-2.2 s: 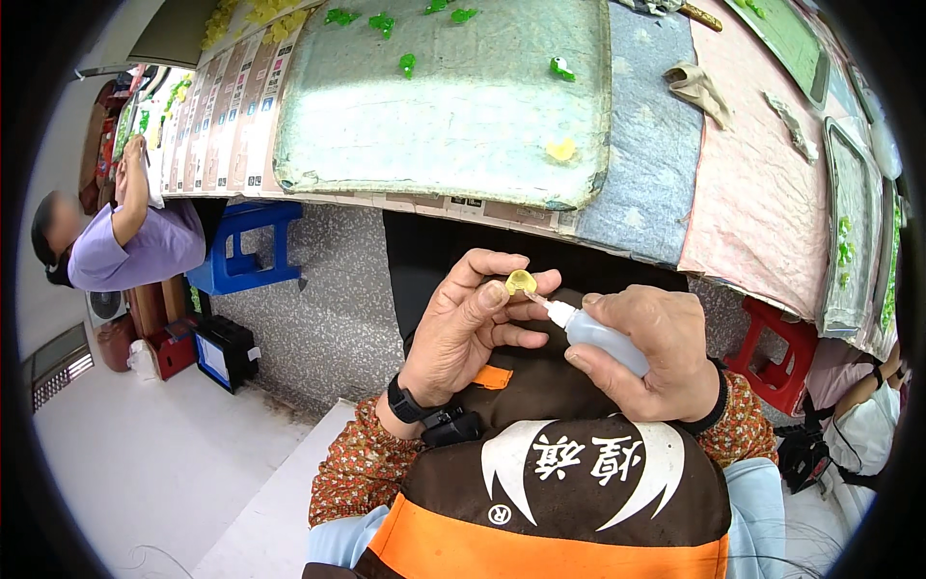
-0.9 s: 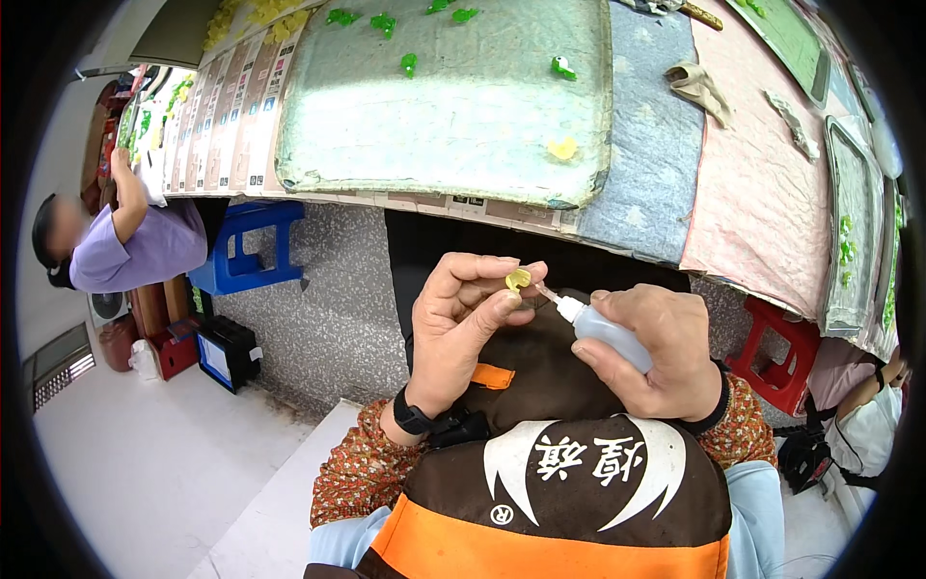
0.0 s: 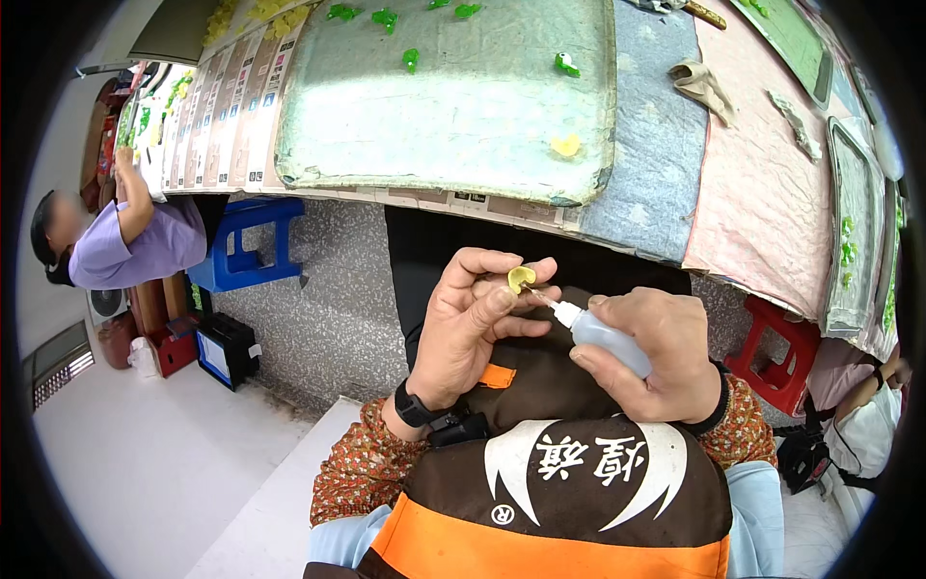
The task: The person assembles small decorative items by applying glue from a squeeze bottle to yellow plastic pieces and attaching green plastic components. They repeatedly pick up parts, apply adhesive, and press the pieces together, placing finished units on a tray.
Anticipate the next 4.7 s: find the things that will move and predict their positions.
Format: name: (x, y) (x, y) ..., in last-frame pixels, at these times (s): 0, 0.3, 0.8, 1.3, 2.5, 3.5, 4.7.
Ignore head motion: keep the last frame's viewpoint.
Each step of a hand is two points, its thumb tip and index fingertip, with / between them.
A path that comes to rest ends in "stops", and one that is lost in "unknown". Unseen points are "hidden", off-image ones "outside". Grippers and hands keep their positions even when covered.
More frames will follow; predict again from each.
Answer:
translucent glue squeeze bottle: (608, 340) (606, 339) (655, 300) (789, 156) (782, 159) stops
yellow plastic cup-shaped piece: (521, 278) (522, 278) (519, 280) (525, 280) (455, 234) (479, 236) (527, 271)
green and white plastic figurine: (566, 65) (566, 65) (566, 65) (566, 65) hidden (533, 202) (539, 272)
left hand: (503, 288)/(510, 260) (507, 289)/(512, 261) (495, 282)/(510, 261) (495, 277)/(522, 260) (417, 238)/(453, 211) (452, 248)/(475, 215) (526, 292)/(518, 253)
right hand: (578, 355)/(596, 312) (577, 354)/(596, 308) (627, 324)/(656, 261) (787, 160)/(795, 130) (569, 66)/(563, 48) (550, 210)/(541, 184) (546, 289)/(549, 278)

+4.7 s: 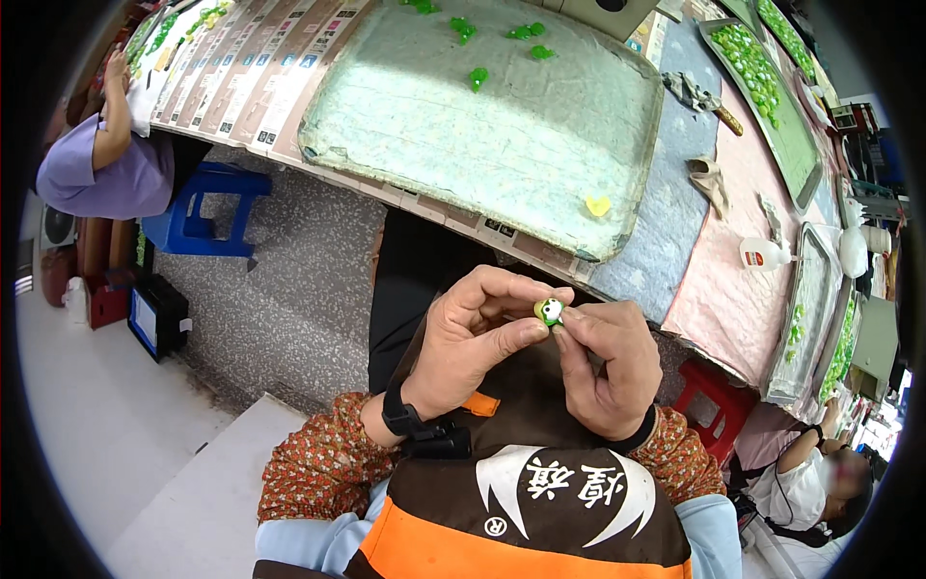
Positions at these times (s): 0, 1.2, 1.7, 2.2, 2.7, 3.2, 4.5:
left hand: (538, 327)/(537, 291) (538, 335)/(543, 306) (535, 327)/(544, 303) (533, 313)/(546, 287) (542, 326)/(548, 285) (544, 325)/(553, 287) (536, 307)/(551, 274)

